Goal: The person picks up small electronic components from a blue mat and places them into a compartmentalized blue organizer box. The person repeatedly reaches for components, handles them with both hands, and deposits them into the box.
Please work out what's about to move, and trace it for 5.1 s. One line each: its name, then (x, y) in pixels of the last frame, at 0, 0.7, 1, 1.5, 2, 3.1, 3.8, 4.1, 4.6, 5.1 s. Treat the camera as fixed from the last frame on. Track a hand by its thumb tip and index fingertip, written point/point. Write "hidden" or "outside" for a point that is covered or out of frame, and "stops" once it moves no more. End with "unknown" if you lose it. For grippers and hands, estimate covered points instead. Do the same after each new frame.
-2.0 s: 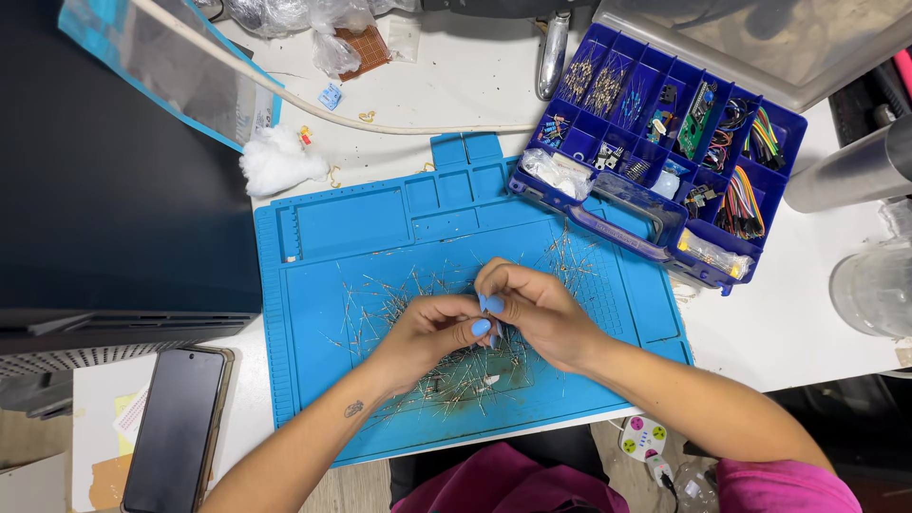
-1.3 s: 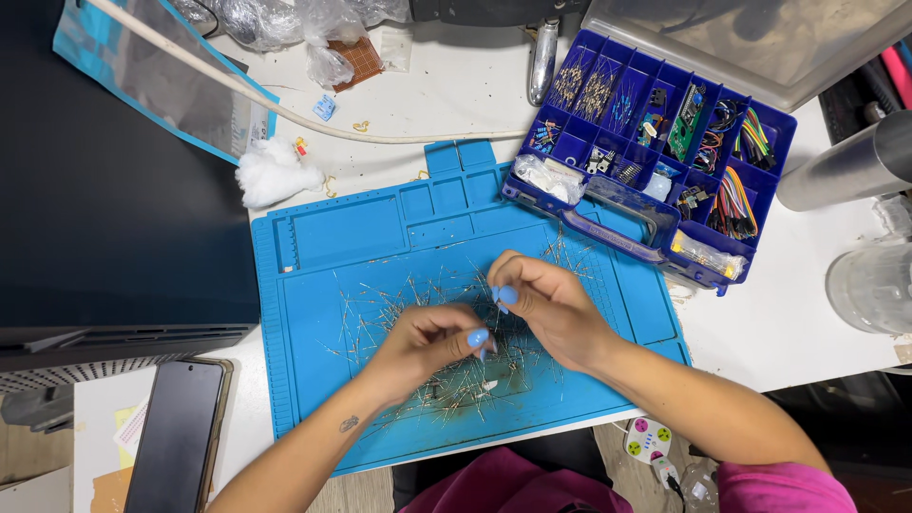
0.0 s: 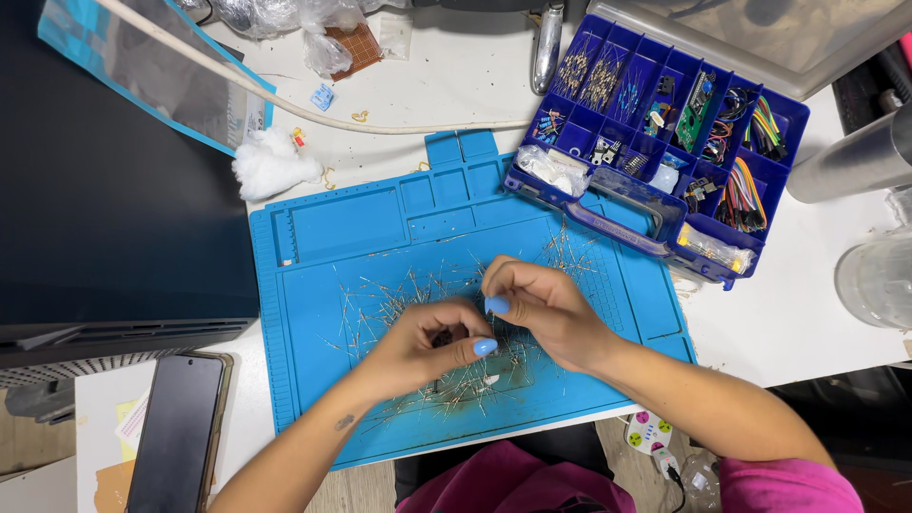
small wire-lead resistor: (493, 323) (487, 323) (487, 320) (495, 319) hidden (562, 220) hidden hidden hidden hidden
left hand: (491, 347)/(491, 351) (487, 323)/(488, 338) (491, 329)/(491, 342) (502, 341)/(503, 350) (492, 336)/(488, 331) (495, 350)/(495, 363) (447, 301)/(448, 306) (460, 324)/(459, 307) (470, 327)/(464, 320) (473, 329)/(471, 325)
right hand: (490, 294)/(489, 310) (483, 301)/(480, 314) (484, 300)/(484, 312) (492, 289)/(497, 307) (484, 303)/(486, 320) (574, 199)/(584, 198) (627, 48)/(648, 71) (519, 224)/(534, 236) (518, 322)/(503, 300) (501, 320)/(492, 312)

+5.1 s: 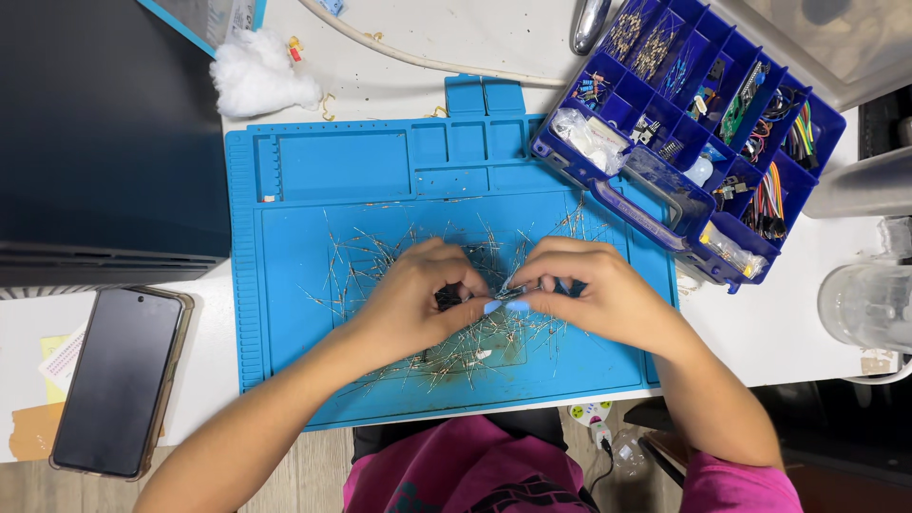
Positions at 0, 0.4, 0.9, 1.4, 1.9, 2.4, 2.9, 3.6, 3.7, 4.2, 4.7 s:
small wire-lead resistor: (504, 298) (513, 284) (512, 291) (510, 291) (517, 284) (511, 281) (513, 294) (671, 129) (697, 63) hidden hidden
left hand: (489, 306)/(487, 302) (488, 312)/(484, 308) (509, 322)/(500, 309) (509, 321)/(506, 314) (504, 315)/(499, 319) (505, 311)/(497, 317) (507, 312)/(497, 322) (504, 334)/(488, 339) (502, 333)/(487, 337) (497, 313)/(491, 327) (505, 311)/(504, 323)
right hand: (519, 301)/(512, 291) (531, 269)/(522, 276) (527, 271)/(523, 282) (524, 277)/(520, 288) (534, 265)/(527, 276) (537, 276)/(522, 272) (532, 284)/(516, 280) (693, 106)/(693, 121) (719, 51)/(720, 68) (634, 123)/(627, 117) (532, 268)/(525, 265)

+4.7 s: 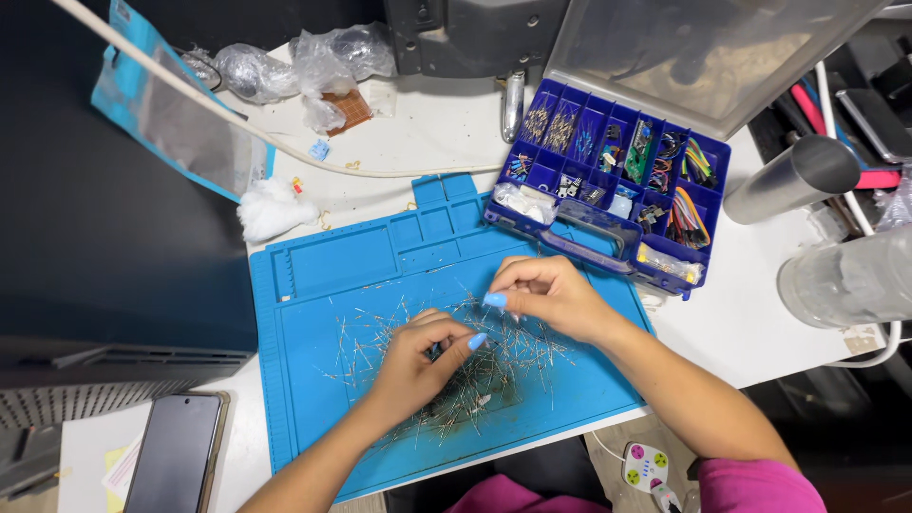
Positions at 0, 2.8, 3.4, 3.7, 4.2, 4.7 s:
left hand: (479, 337)/(480, 347) (471, 344)/(471, 338) (473, 363)/(471, 357) (483, 362)/(486, 357) (475, 363)/(478, 354) (493, 364)/(489, 333)
right hand: (494, 298)/(489, 297) (640, 501)/(615, 501) (525, 365)/(517, 377) (525, 359)/(521, 343) (513, 335)/(505, 336) (522, 328)/(512, 336)

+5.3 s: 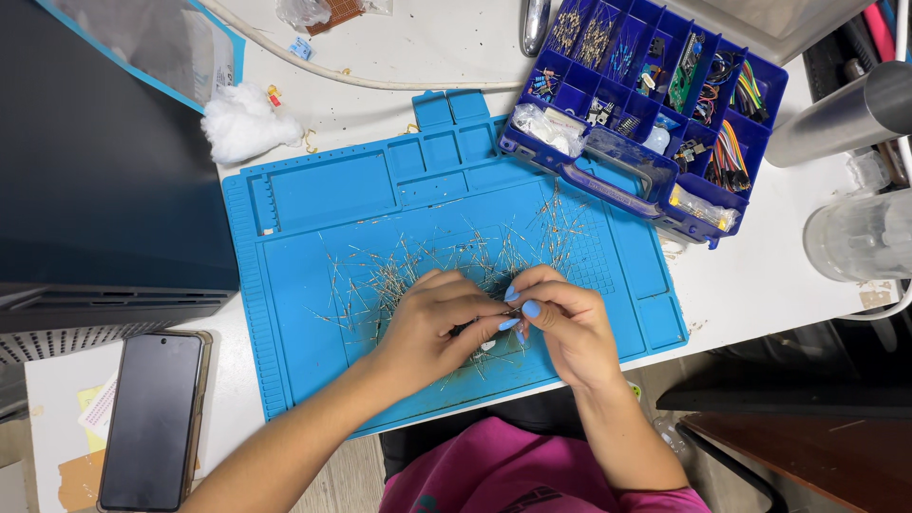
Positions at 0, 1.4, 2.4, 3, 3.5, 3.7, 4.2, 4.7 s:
small wire-lead resistor: (514, 308) (596, 32) hidden hidden hidden hidden hidden hidden
small wire-lead resistor: hidden hidden hidden (487, 269) (493, 270) (484, 283) (494, 277) (606, 83)
left hand: (509, 316)/(513, 312) (491, 323)/(484, 300) (482, 299)/(482, 293) (484, 299)/(485, 293) (498, 306)/(489, 288) (498, 301)/(492, 295) (496, 303)/(494, 307) (485, 302)/(482, 302)
right hand: (525, 304)/(512, 305) (609, 7)/(615, 4) (516, 251)/(505, 248) (500, 266)/(491, 255) (505, 261)/(501, 259) (493, 276)/(488, 273) (504, 260)/(498, 263) (611, 58)/(616, 71)

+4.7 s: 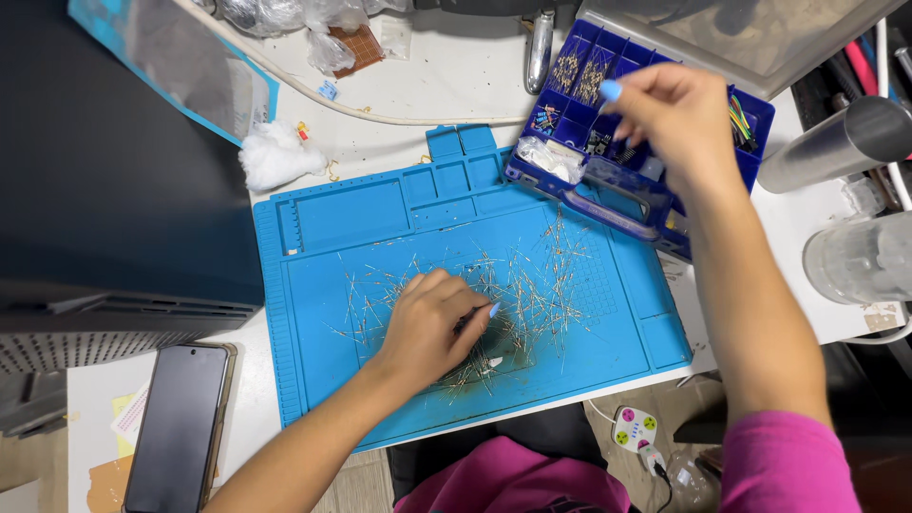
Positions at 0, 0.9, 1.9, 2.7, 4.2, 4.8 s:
left hand: (491, 308)/(488, 308) (493, 329)/(472, 304) (487, 303)/(486, 301) (480, 290)/(480, 288) (488, 297)/(484, 295) (491, 304)/(489, 297)
right hand: (603, 88)/(608, 99) (599, 75)/(601, 50) (506, 266)/(497, 264) (485, 311)/(476, 311) (490, 319)/(490, 323) (490, 316)/(489, 320)

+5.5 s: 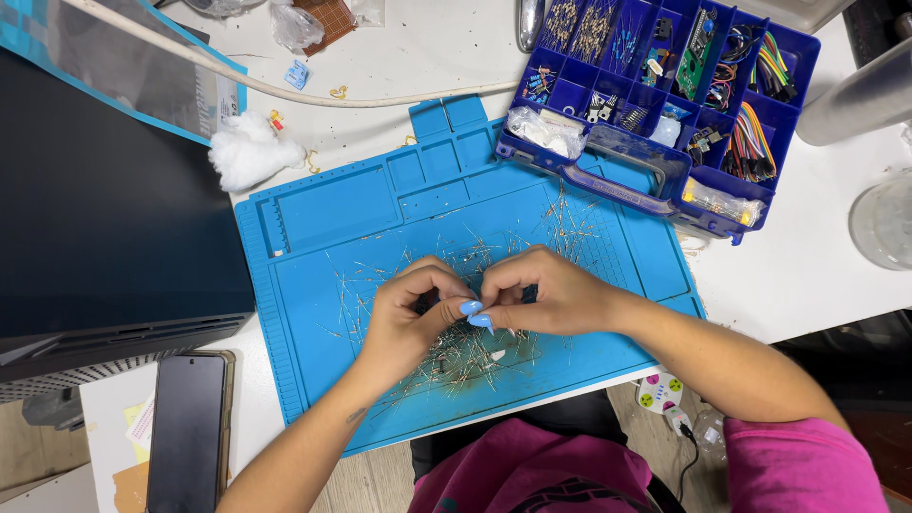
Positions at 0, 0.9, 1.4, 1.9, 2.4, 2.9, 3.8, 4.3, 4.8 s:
small wire-lead resistor: (479, 309) (618, 63) hidden hidden hidden hidden hidden hidden hidden
small wire-lead resistor: hidden hidden hidden hidden (467, 282) (453, 299) (462, 306) (454, 285) (467, 259)
left hand: (477, 300)/(472, 301) (487, 311)/(478, 305) (489, 321)/(470, 306) (476, 309)/(463, 313) (465, 289)/(461, 283) (454, 281)/(451, 278) (462, 288)/(455, 294) (445, 271)/(444, 279) (456, 280)/(461, 281)
right hand: (486, 317)/(482, 322) (631, 46)/(630, 61) (606, 8)/(612, 34) (597, 13)/(603, 30) (476, 283)/(467, 275) (462, 317)/(455, 312) (466, 319)/(464, 314) (466, 302)/(460, 295) (490, 247)/(481, 241)

